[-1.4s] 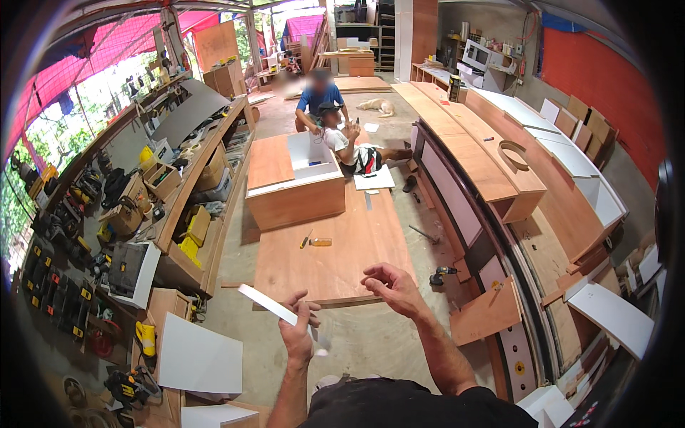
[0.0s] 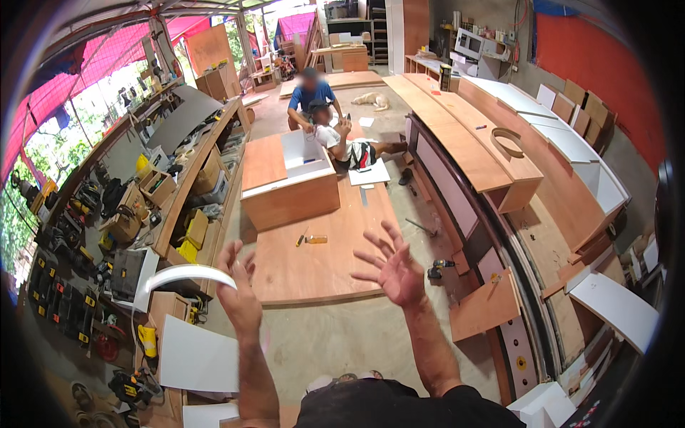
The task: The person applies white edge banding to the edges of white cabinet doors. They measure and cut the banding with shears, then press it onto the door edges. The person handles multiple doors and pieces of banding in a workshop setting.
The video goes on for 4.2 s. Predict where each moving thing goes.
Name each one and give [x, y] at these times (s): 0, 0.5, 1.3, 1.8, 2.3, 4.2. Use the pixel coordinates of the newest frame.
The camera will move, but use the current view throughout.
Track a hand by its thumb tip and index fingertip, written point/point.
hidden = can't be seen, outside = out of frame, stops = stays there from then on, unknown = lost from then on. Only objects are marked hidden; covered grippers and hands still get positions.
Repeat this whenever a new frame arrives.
white edge banding strip: [190, 273] [187, 276] [344, 190] [320, 203] [274, 368] [277, 368]
left hand: [236, 259]/[228, 240] [283, 149]/[280, 120] [323, 199]/[333, 168] [304, 223]/[310, 192] [275, 396]/[271, 394] [281, 388]/[281, 394]
right hand: [409, 240]/[386, 221] [473, 238]/[440, 210] [438, 280]/[417, 262] [438, 284]/[416, 269] [404, 340]/[396, 343] [385, 383]/[387, 386]

